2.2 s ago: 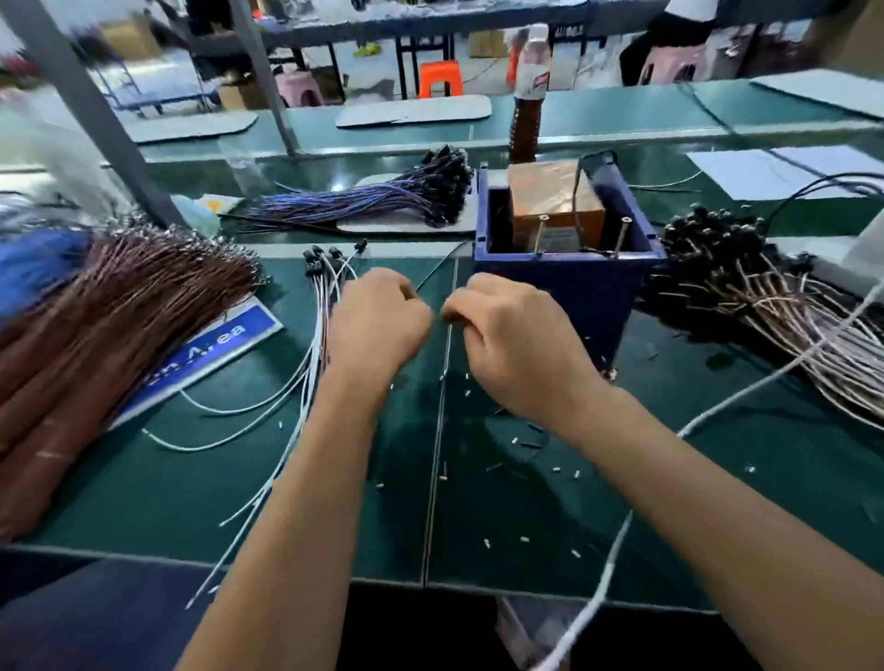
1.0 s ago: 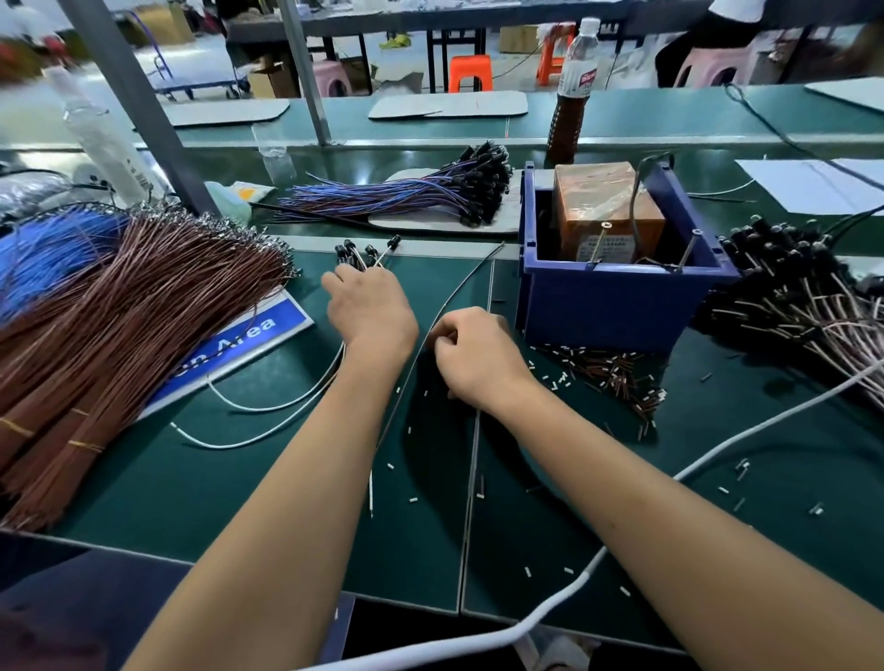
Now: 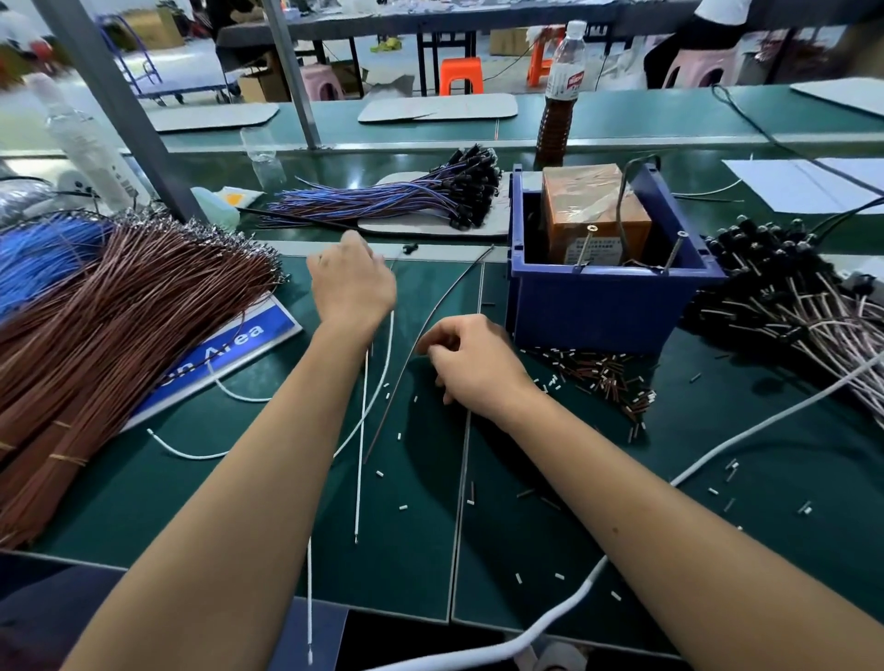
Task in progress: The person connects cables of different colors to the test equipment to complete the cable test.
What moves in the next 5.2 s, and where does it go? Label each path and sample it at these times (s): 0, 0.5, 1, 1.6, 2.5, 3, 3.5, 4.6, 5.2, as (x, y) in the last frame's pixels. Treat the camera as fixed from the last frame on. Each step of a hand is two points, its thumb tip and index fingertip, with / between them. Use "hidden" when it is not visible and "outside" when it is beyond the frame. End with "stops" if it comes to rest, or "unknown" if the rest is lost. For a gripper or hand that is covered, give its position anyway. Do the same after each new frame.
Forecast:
white and brown cable with small bulb: (356, 252) (417, 253) (522, 254) (570, 265) (623, 318) (619, 323) (594, 409) stops
right hand: (443, 348)/(418, 355) (457, 163)/(433, 180) (490, 189)/(485, 225) (632, 243)/(633, 250) (689, 288)/(680, 298) (767, 310)/(723, 284) (608, 347)/(612, 411) (688, 283)/(668, 300) (708, 258)/(686, 271)

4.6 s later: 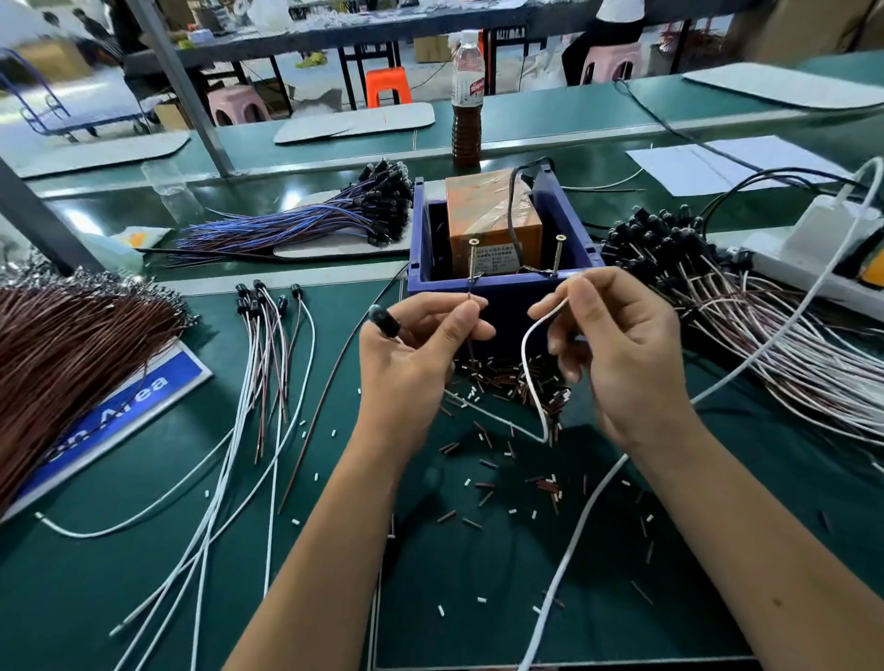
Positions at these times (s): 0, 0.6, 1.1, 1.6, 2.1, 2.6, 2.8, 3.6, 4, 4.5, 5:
white and brown cable with small bulb: (504, 422) (507, 415) (502, 418) (515, 416) (821, 299) (870, 344) (865, 336) (765, 296) hidden hidden hidden
left hand: (468, 310)/(478, 307) (452, 282)/(460, 284) (460, 284)/(464, 281) (450, 280)/(459, 281) (791, 247)/(842, 278) (856, 263)/(880, 281) outside/(841, 258) (742, 303)/(753, 247) (739, 293)/(715, 236) (727, 298)/(709, 252) (714, 295)/(725, 234)
right hand: (571, 285)/(556, 303) (587, 257)/(571, 272) (578, 263)/(559, 281) (613, 265)/(597, 275) outside (857, 367)/(851, 317) (830, 356)/(791, 323) (759, 324)/(756, 278) outside (753, 330)/(789, 284) (729, 307)/(763, 264)

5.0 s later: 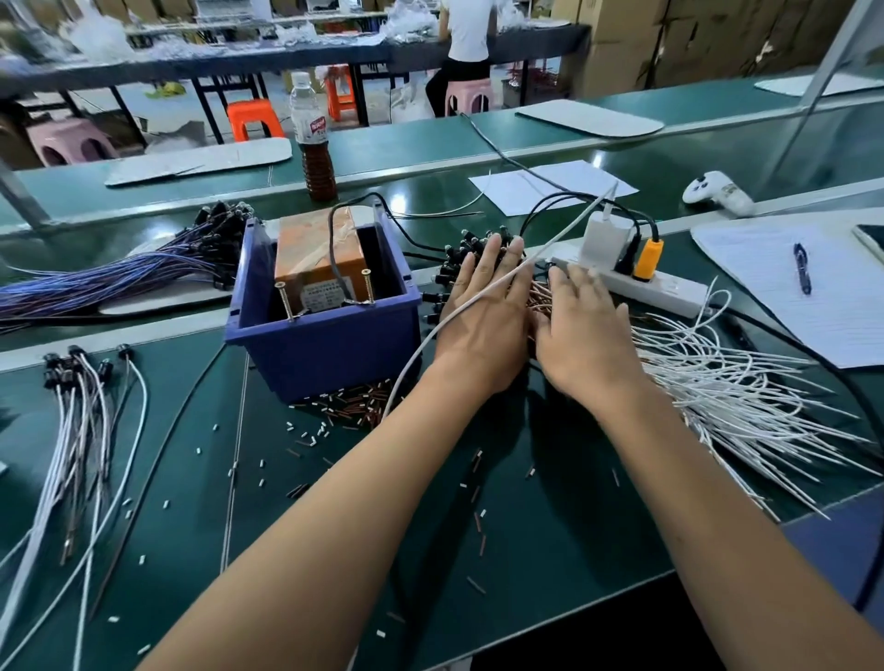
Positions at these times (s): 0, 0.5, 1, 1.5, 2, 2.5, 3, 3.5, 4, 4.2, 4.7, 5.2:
white and brown cable with small bulb: (127, 477) (127, 477) (135, 487) (141, 495) (113, 350) (153, 298) (311, 380) (358, 390) (351, 386) (341, 369) (351, 378) (351, 426)
left hand: (524, 302)/(525, 250) (498, 314)/(525, 280) (221, 414)/(221, 440) (119, 379)/(104, 373) outside/(17, 241) (25, 237)/(25, 261) (330, 380)/(302, 363) (354, 402)/(351, 398) (351, 406)/(343, 396) (336, 394)/(330, 386) (339, 400)/(343, 392) (322, 371)/(312, 380)
right hand: (536, 311)/(558, 272) (561, 268)/(545, 248) (226, 373)/(211, 373) (160, 428)/(156, 433) (62, 304)/(93, 274) (177, 287)/(178, 290) (331, 369)/(325, 349) (365, 395)/(363, 379) (367, 370)/(367, 370) (463, 285)/(451, 324) (433, 293)/(411, 303) (478, 275)/(452, 290)

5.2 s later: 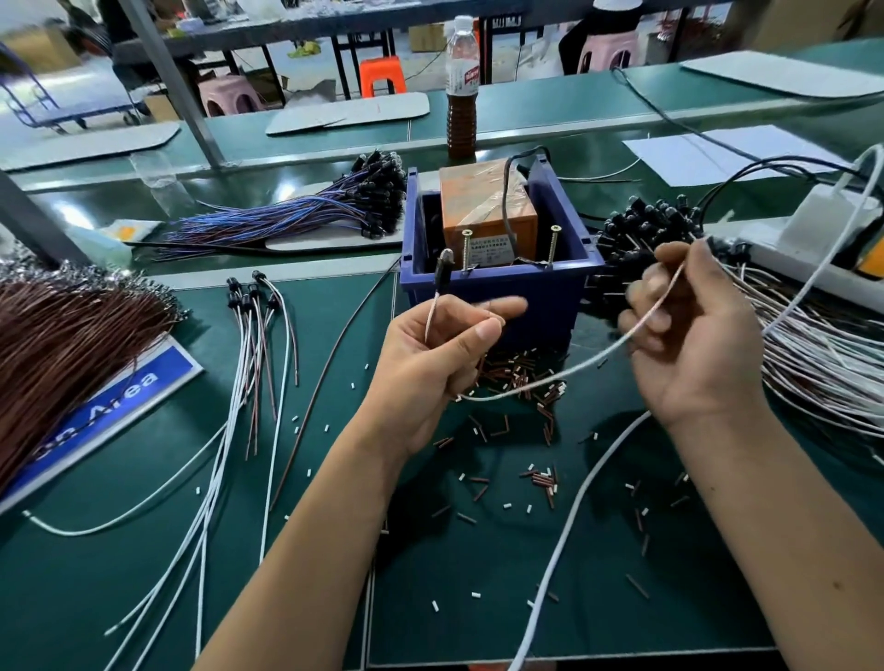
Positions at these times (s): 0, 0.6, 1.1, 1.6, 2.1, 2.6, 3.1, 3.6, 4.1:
white and brown cable with small bulb: (518, 390) (481, 529) (430, 561) (457, 531) (504, 459) (505, 426) (506, 421) (514, 413) (518, 411)
left hand: (496, 328)/(492, 336) (497, 326)/(517, 335) (506, 356)/(513, 371) (492, 338)/(501, 343) (481, 306)/(488, 308) (453, 273)/(449, 283) (457, 266)/(459, 278) (456, 276)/(460, 274) (453, 277)/(454, 282)
right hand: (683, 246)/(654, 259) (513, 348)/(499, 359) (512, 348)/(501, 355) (563, 296)/(560, 303) (536, 311)/(528, 331) (575, 298)/(568, 262) (580, 298)/(566, 257) (571, 294)/(563, 254) (586, 293)/(569, 264)

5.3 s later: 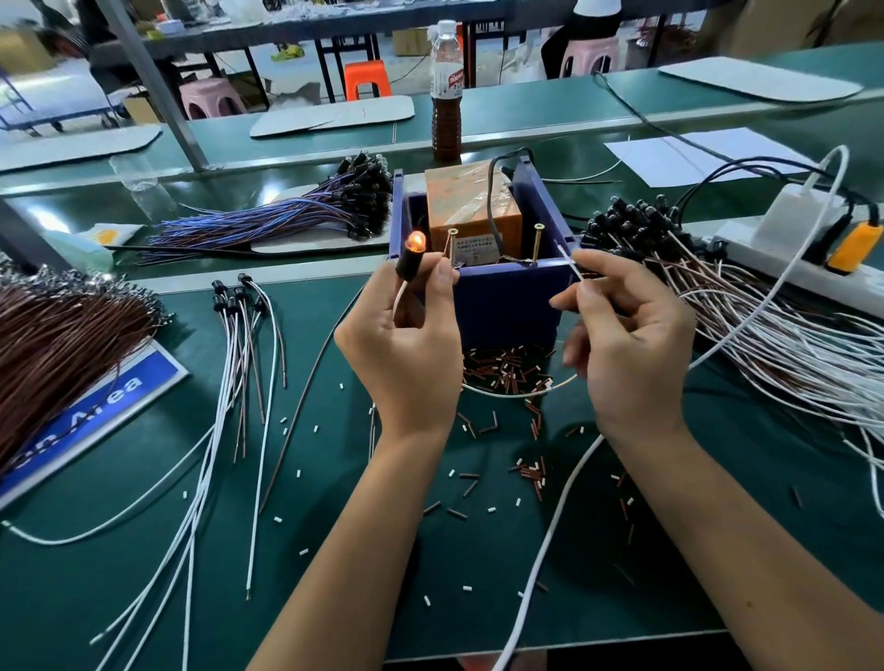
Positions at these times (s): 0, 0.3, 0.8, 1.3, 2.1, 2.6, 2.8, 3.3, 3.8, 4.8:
white and brown cable with small bulb: (508, 396) (670, 395) (817, 317) (811, 282) (764, 320) hidden hidden hidden hidden hidden
white and brown cable with small bulb: (268, 414) (268, 414) (268, 414) (268, 414) (268, 414) (268, 414) (268, 414) (279, 403) (297, 309) (509, 344)
left hand: (436, 267)/(442, 268) (614, 212)/(654, 234) (779, 247)/(838, 285) (771, 223)/(722, 198) (728, 293)/(719, 259) (623, 314)/(624, 345) (425, 279)/(412, 329) (271, 337)/(256, 328) (236, 244)/(256, 239) (483, 353)/(490, 340)
right hand: (589, 289)/(573, 261) (782, 251)/(754, 226) (834, 296)/(828, 264) (837, 287)/(828, 291) (782, 326)/(768, 325) (660, 229)/(648, 237) (469, 274)/(466, 282) (318, 391)/(321, 398) (292, 287)/(294, 304) (504, 334)/(508, 327)

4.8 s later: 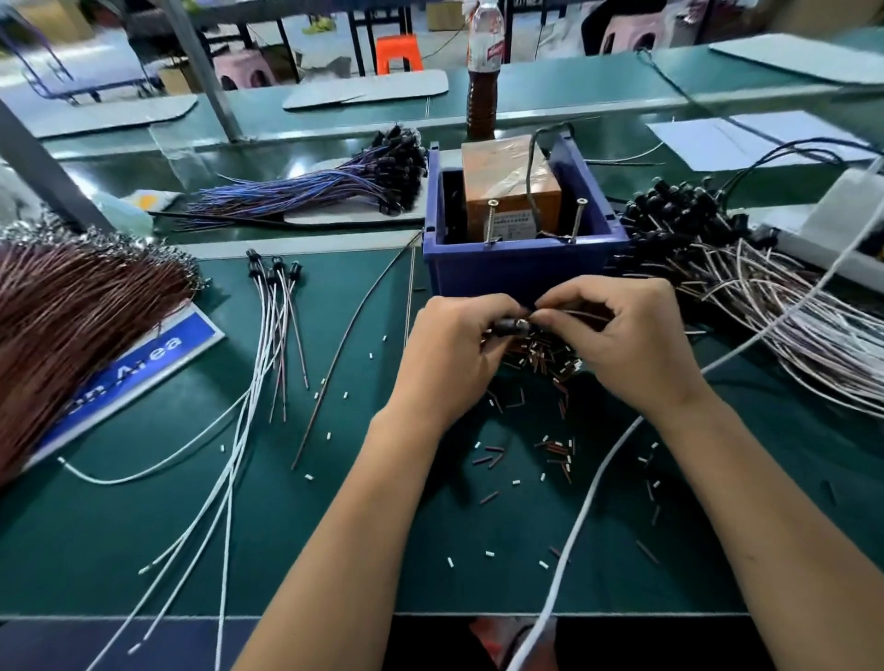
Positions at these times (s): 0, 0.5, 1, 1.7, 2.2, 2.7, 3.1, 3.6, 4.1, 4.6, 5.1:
white and brown cable with small bulb: (541, 321) (539, 317) (527, 299) (515, 346) (521, 454) (479, 491) (478, 498) (501, 498) (543, 425) (529, 403) (533, 403)
left hand: (513, 330)/(521, 317) (508, 319)/(516, 327) (479, 300)/(487, 308) (484, 282)/(495, 285) (510, 293)/(530, 301) (521, 328)/(530, 345) (519, 328)/(532, 339) (524, 317)/(536, 330) (510, 283)/(520, 279) (469, 248)/(473, 246) (471, 245)/(479, 243)
right hand: (537, 311)/(541, 304) (547, 303)/(543, 301) (584, 307)/(590, 308) (610, 262)/(574, 281) (514, 338)/(522, 376) (548, 295)/(543, 301) (547, 306)/(543, 311) (542, 309)/(532, 313) (608, 245)/(600, 245) (612, 250)/(589, 234) (610, 252)/(587, 235)

